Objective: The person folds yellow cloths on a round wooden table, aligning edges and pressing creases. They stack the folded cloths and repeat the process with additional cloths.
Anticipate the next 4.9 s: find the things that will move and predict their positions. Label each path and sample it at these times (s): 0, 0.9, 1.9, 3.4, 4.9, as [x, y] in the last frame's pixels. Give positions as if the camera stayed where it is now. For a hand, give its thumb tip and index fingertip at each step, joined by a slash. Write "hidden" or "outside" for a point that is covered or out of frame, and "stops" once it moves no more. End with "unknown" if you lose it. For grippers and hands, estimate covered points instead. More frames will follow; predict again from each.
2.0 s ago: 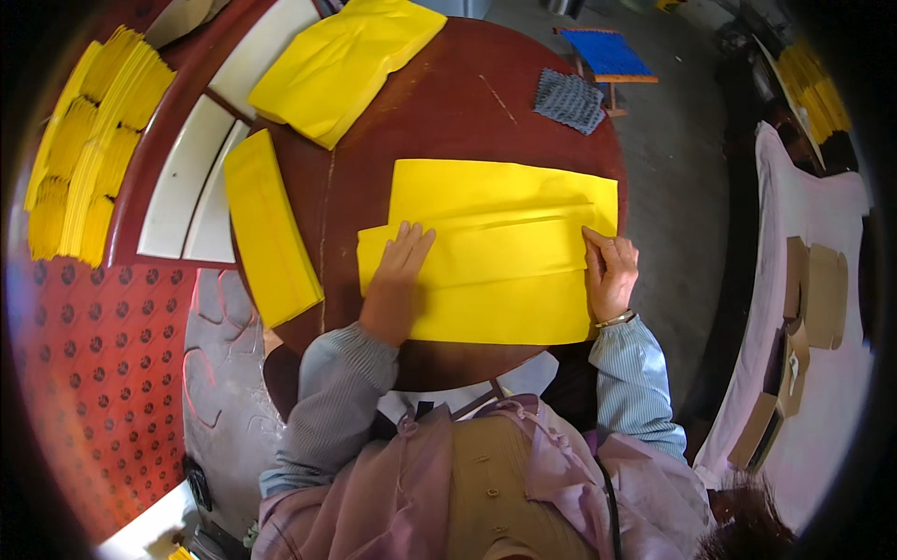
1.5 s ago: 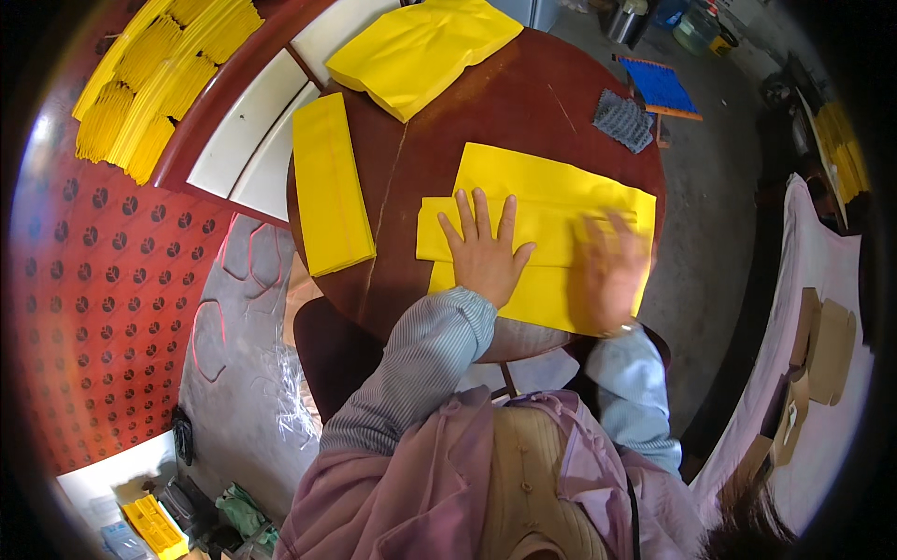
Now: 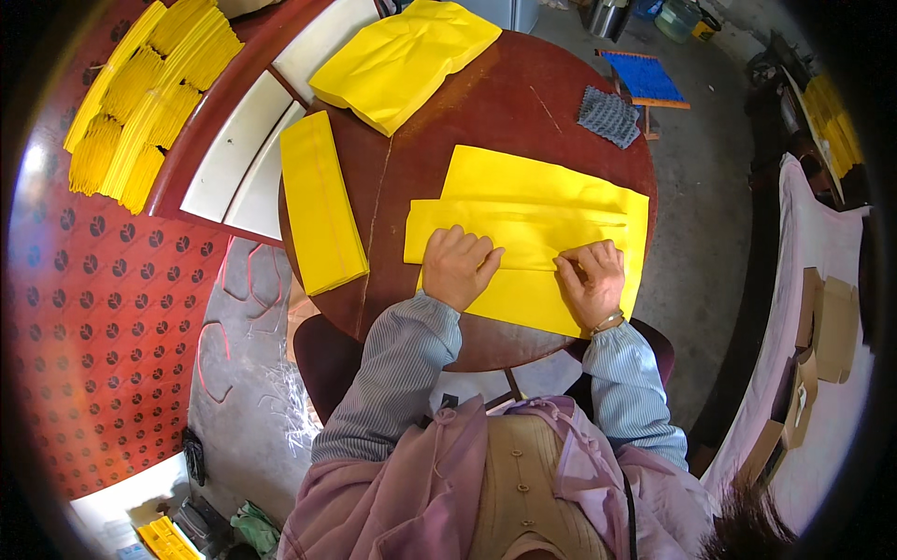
left hand: [497, 253]/[485, 251] [501, 251]/[493, 245] [457, 267]/[466, 253] [449, 284]/[457, 270] [448, 246]/[442, 242]
right hand: [561, 260]/[568, 258] [555, 268]/[560, 263] [571, 277]/[575, 271] [546, 296]/[553, 281] [595, 282]/[610, 260]

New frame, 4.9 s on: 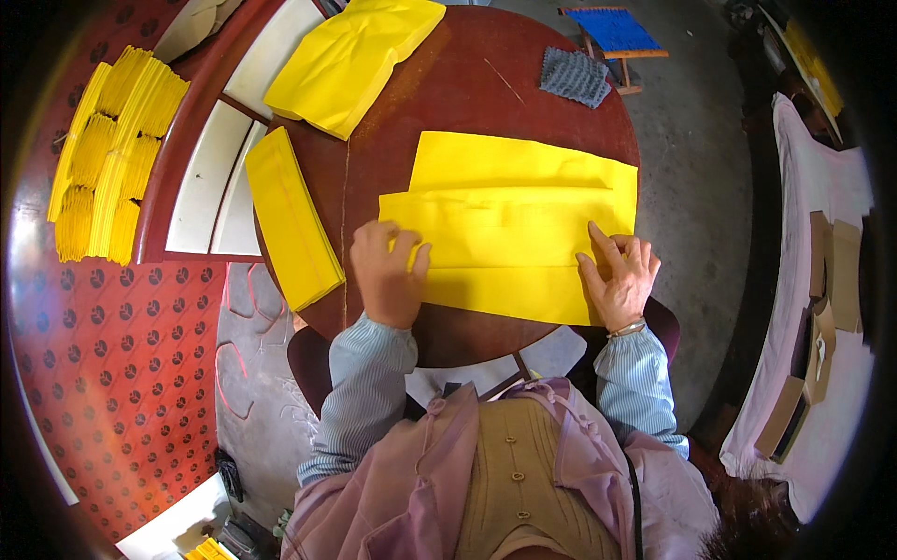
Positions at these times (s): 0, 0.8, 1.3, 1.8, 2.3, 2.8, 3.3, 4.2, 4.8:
folded yellow cloth: [500, 228] [505, 225] [501, 224] [495, 229] [496, 228] [495, 227] [488, 285] [300, 258] [298, 213]
left hand: [419, 242]/[412, 239] [494, 243]/[474, 190] [496, 244]/[474, 191] [501, 243]/[472, 188] [480, 250]/[415, 194] [443, 302]/[430, 269] [471, 292]/[477, 276] [304, 259]/[303, 235] [294, 211]/[284, 207]
right hand: [582, 256]/[595, 230] [532, 274]/[537, 262] [586, 261]/[592, 255] [509, 233]/[521, 188] [554, 228]/[574, 182] [580, 198]/[579, 182] [566, 301]/[552, 276] [354, 257]/[347, 231] [329, 206]/[331, 203]

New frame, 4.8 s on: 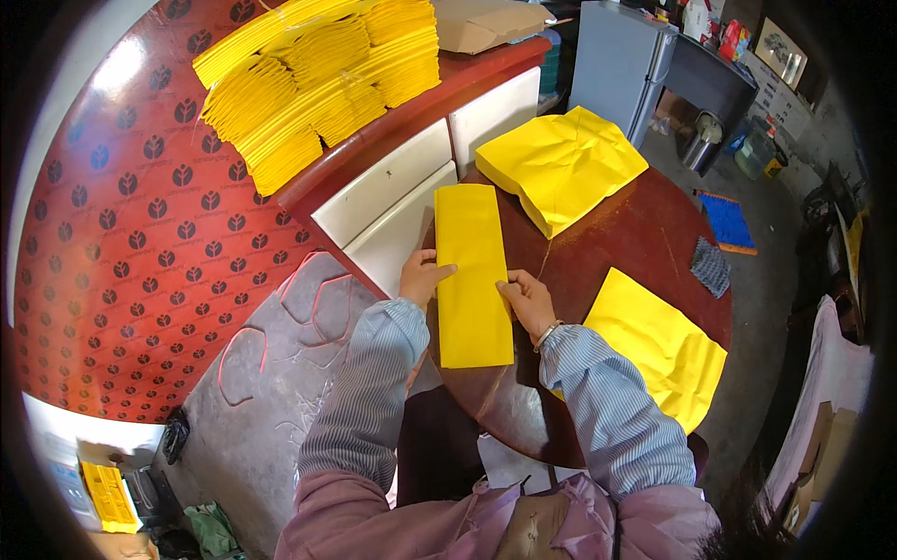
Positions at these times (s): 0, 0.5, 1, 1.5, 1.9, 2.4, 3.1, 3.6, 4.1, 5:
left hand: [453, 267]/[436, 255] [448, 261]/[437, 253] [448, 272]/[424, 249] [471, 261]/[451, 222] [447, 262]/[428, 227] [473, 408]/[485, 400] unknown
right hand: [498, 284]/[496, 281] [499, 283]/[500, 280] [501, 279]/[508, 267] [500, 281]/[507, 259] [562, 273]/[567, 252] [710, 280]/[713, 268] [695, 396]/[719, 374] [684, 378]/[707, 353] [498, 236]/[504, 212] [644, 275]/[644, 254]

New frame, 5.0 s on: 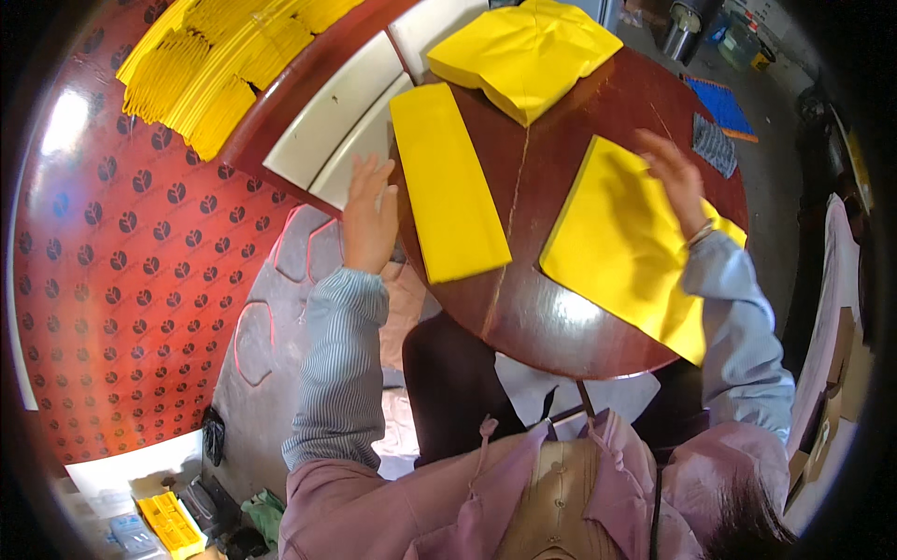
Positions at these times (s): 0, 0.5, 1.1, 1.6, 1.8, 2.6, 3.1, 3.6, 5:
stack of flat yellow cloths: [635, 245] [646, 251] [644, 245] [645, 235] [646, 236] [654, 241] [650, 234] [646, 231] [639, 223]
left hand: [387, 191]/[387, 164] [629, 316]/[639, 299] [622, 271]/[630, 241] [612, 237]/[619, 216] [638, 279]/[648, 268] [655, 329]/[665, 324] [644, 330]/[660, 323] [657, 322]/[662, 312] [652, 313]/[654, 302]
right hand: [641, 154]/[636, 132] [721, 175]/[720, 156] [732, 296]/[740, 273] [711, 311]/[700, 293] [714, 311]/[700, 294] [685, 350]/[685, 335] [684, 339]/[682, 329] [683, 331]/[690, 320] [680, 325]/[684, 319]

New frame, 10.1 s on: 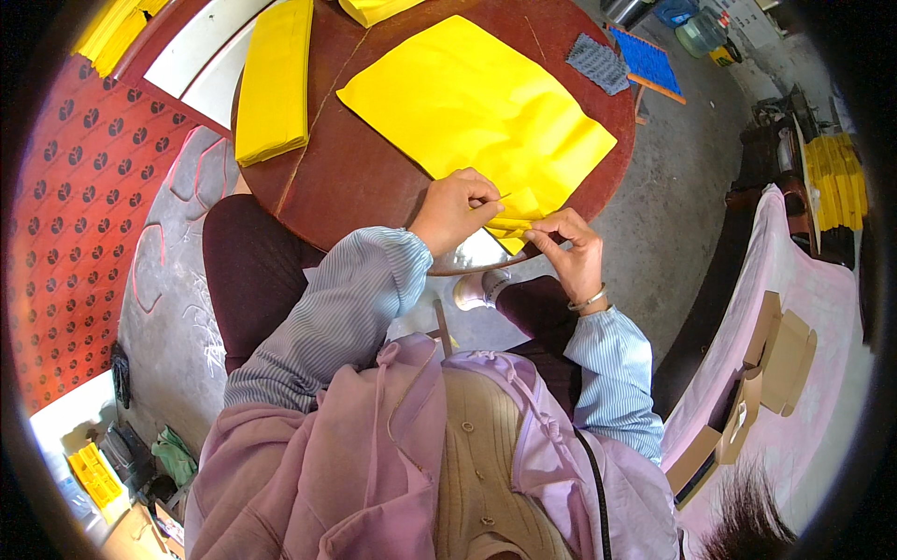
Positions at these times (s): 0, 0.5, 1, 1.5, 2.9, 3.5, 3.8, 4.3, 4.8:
right hand: [528, 235]/[534, 228] [526, 228]/[534, 222] [530, 236]/[532, 227] [527, 248]/[526, 232] [598, 124]/[598, 117] [603, 116]/[609, 110] [530, 251]/[525, 237] [524, 237]/[525, 226] [522, 229]/[532, 221]

